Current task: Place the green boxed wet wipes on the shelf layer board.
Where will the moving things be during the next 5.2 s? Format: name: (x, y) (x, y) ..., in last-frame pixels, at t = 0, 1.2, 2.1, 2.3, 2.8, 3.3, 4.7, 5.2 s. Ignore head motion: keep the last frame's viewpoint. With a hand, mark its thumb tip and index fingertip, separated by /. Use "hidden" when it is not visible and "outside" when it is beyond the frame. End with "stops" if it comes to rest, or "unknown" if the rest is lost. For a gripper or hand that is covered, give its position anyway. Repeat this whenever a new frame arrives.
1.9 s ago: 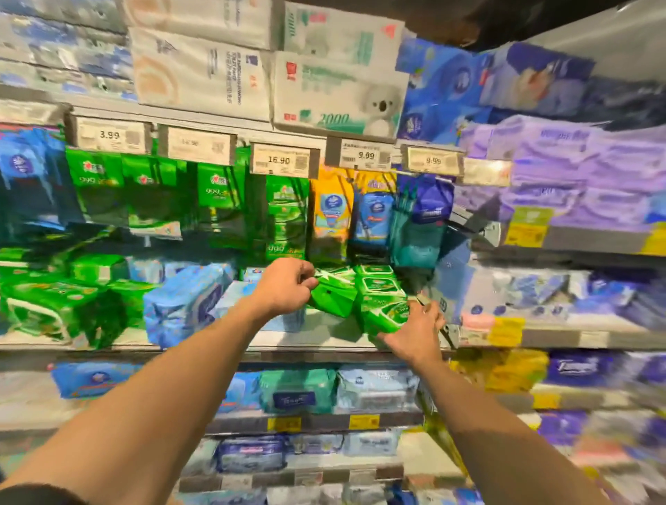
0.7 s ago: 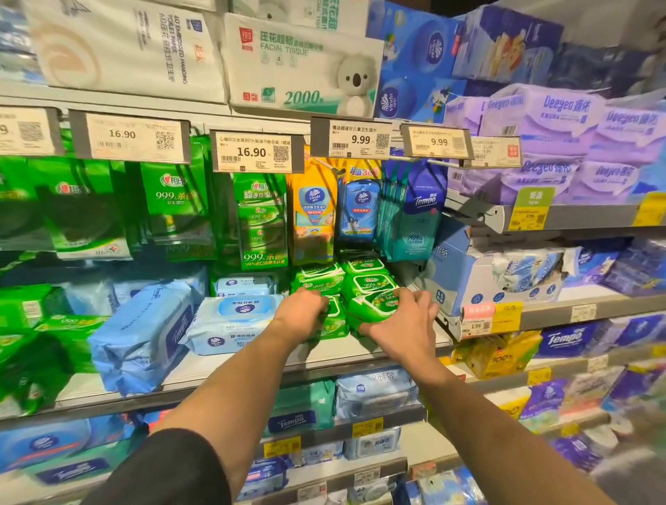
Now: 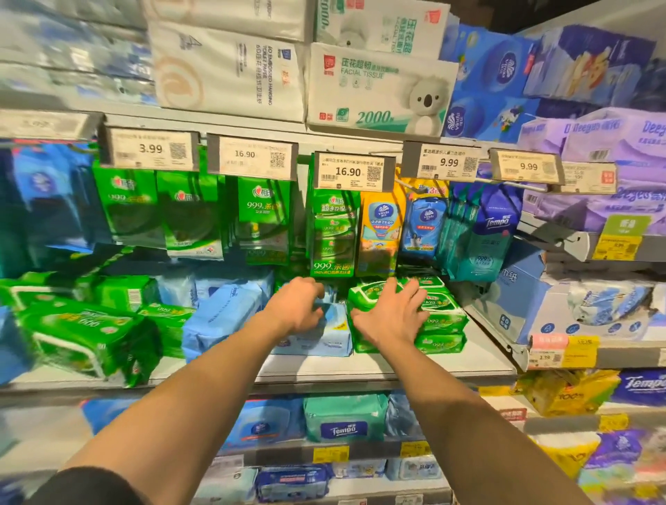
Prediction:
small green wet wipes pack: (166, 326) hidden (163, 327) (163, 322) (146, 288) (193, 317) (488, 343) (480, 337)
small green wet wipes pack: (125, 293) (125, 293) (128, 291) (136, 287) (121, 280) (140, 291) (473, 292) (482, 293)
left hand: (320, 308)/(321, 297) (188, 322)/(186, 303) (127, 299)/(141, 268) (137, 297)/(146, 272) (114, 290)/(121, 269) (132, 318)/(151, 270) (476, 304)/(474, 265) (483, 310)/(484, 273)
right hand: (352, 309)/(390, 285) (341, 300)/(355, 282) (173, 345)/(181, 307) (175, 333)/(179, 307) (163, 307)/(164, 274) (219, 341)/(211, 294) (509, 365)/(493, 329) (486, 357)/(481, 323)

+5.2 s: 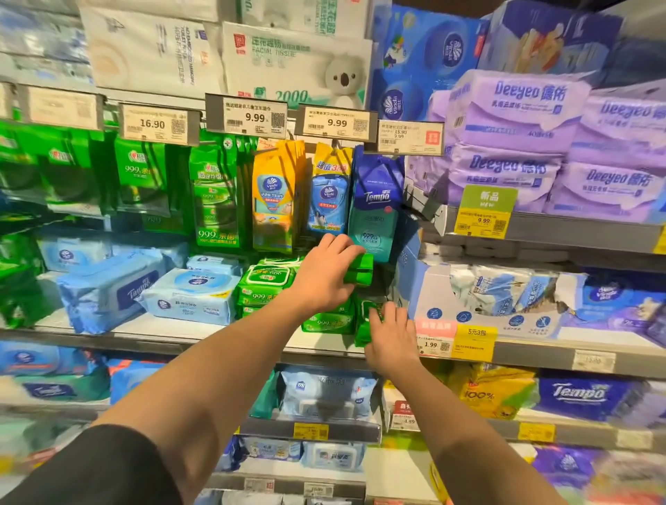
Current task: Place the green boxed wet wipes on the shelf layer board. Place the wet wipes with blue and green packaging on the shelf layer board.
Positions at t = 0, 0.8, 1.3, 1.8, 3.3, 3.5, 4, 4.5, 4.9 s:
small green wet wipes pack: (368, 321) (384, 329) stops
small green wet wipes pack: (351, 269) (377, 292) (378, 294) (386, 296) stops
large green wet wipes pack with white lid: (17, 295) (17, 295) (17, 295) (17, 295) outside outside (9, 272) outside outside
left hand: (353, 288)/(359, 250) (386, 324)/(386, 291) (380, 325)/(386, 294) (365, 319)/(352, 275) outside outside outside outside outside
right hand: (370, 341)/(374, 307) (403, 370)/(406, 362) (420, 439)/(421, 412) (351, 365)/(381, 310) outside outside outside/(30, 252) outside outside/(6, 252)

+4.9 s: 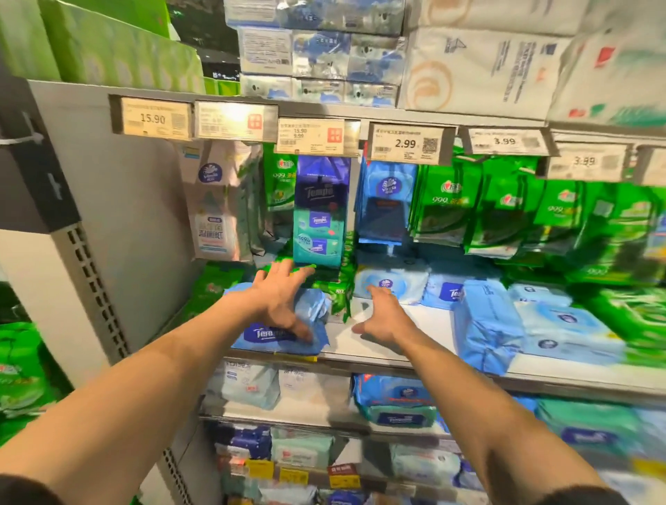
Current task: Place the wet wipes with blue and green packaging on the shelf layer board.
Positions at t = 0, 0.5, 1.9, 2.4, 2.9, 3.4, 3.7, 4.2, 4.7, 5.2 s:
pale blue and white Vinda wipes pack: (567, 335) (567, 335) (565, 342) (579, 341) (513, 291) (419, 311) (410, 314) (398, 296) (393, 289) (410, 296)
left hand: (313, 339)/(310, 267) (365, 357)/(361, 296) (485, 308)/(457, 288) (534, 317)/(469, 280) (440, 309)/(418, 279) (364, 304)/(357, 276) (371, 298)/(368, 270) (359, 297)/(359, 271) (365, 304)/(364, 276) (425, 308)/(419, 277)
right hand: (353, 326)/(370, 287) (442, 353)/(453, 319) (590, 370)/(564, 314) (606, 373)/(589, 310) (547, 338)/(560, 260) (406, 300)/(434, 321) (412, 294)/(398, 327) (404, 281)/(403, 307) (384, 271)/(373, 297) (465, 311)/(449, 277)

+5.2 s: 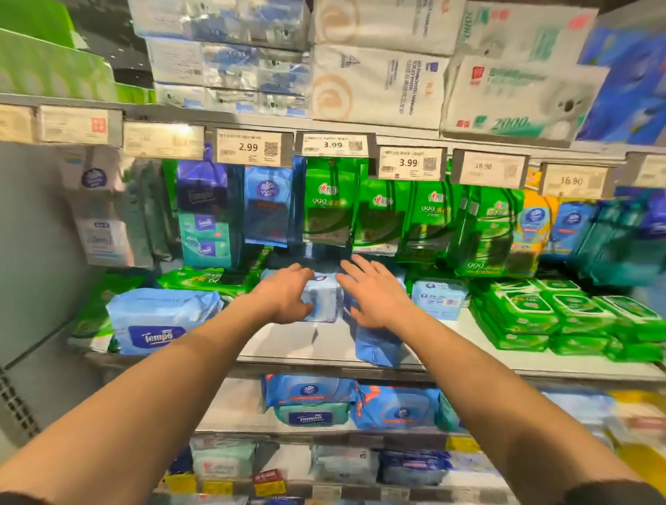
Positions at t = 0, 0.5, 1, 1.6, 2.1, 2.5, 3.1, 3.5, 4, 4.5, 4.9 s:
blue Tempo wipes pack: (379, 333) (384, 320) (389, 322) (385, 307) (380, 303) (378, 290) stops
blue Tempo wipes pack: (163, 321) (163, 321) (163, 321) (163, 321) (163, 321) (187, 321) (180, 320) (242, 326) (363, 325) (377, 326) (387, 326)
left hand: (311, 304)/(311, 276) (358, 313)/(350, 284) (342, 316)/(336, 285) (328, 316)/(326, 284) (267, 328)/(261, 292) (210, 341)/(196, 290) (79, 369)/(54, 276) (122, 359)/(115, 276) (229, 361)/(232, 290) (266, 362)/(262, 297) (277, 360)/(273, 297)
right hand: (351, 306)/(339, 274) (406, 344)/(395, 297) (422, 340)/(408, 300) (395, 317)/(404, 297) (389, 319)/(401, 294) (246, 340)/(256, 288) (170, 346)/(180, 292) (238, 351)/(241, 298) (364, 345)/(364, 294) (381, 347)/(378, 295) (389, 350)/(387, 296)

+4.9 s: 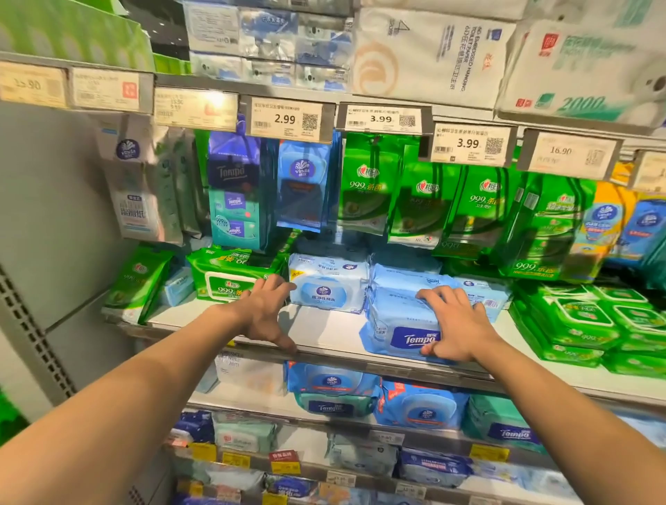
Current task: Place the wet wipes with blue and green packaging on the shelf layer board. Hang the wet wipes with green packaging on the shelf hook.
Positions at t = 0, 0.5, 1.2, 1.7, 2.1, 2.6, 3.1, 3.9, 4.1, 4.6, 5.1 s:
green hanging wet wipes pouch: (138, 281) (138, 281) (138, 273) (149, 269) (155, 247) (137, 158) (176, 162) (199, 160) (204, 155) (200, 164) (194, 168)
left hand: (298, 350)/(296, 284) (252, 315)/(239, 272) (149, 297)/(118, 274) (167, 291)/(147, 279) (176, 270)/(137, 229) (172, 164)/(99, 120) (195, 170)/(142, 144) (191, 172)/(163, 162) (187, 138)/(177, 129) (224, 203)/(215, 203) (229, 277)/(198, 252)
right hand: (416, 349)/(417, 291) (382, 349)/(395, 279) (174, 340)/(186, 300) (245, 353)/(259, 316) (252, 348)/(265, 310) (261, 350)/(272, 307) (273, 336)/(287, 286) (317, 351)/(338, 305) (316, 352)/(341, 306) (324, 350)/(341, 304) (385, 338)/(393, 308)

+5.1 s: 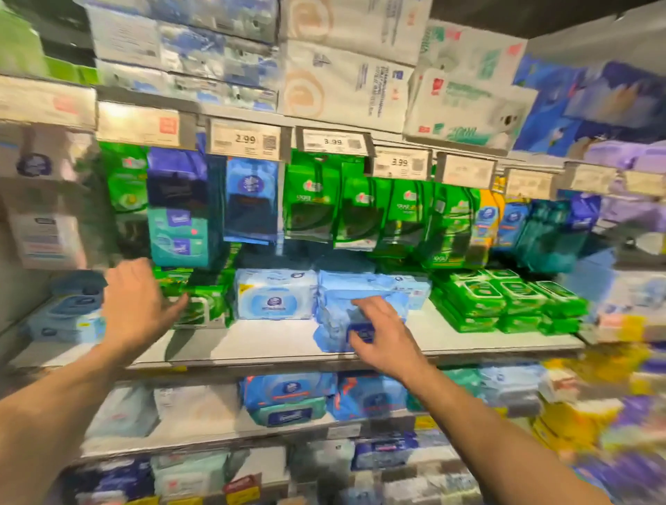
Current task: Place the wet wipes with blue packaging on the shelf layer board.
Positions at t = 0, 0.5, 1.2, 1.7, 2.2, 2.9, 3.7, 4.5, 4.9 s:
small light blue wipes pack: (412, 289) (422, 293) (415, 301) (433, 294) (303, 300) (67, 308) (59, 301) (76, 305) (76, 305)
left hand: (185, 301)/(147, 278) (263, 312)/(219, 310) (311, 331)/(276, 276) (334, 313)/(300, 256) (217, 349)/(194, 311) (13, 397)/(1, 370) (13, 372)/outside (398, 377)/(366, 333) (572, 387)/(528, 342)
right hand: (353, 334)/(354, 308) (435, 323)/(427, 298) (425, 318)/(414, 286) (442, 308)/(439, 285) (308, 340)/(291, 284) (90, 354)/(77, 311) (49, 324)/(77, 281) (411, 367)/(426, 303) (564, 394)/(571, 322)

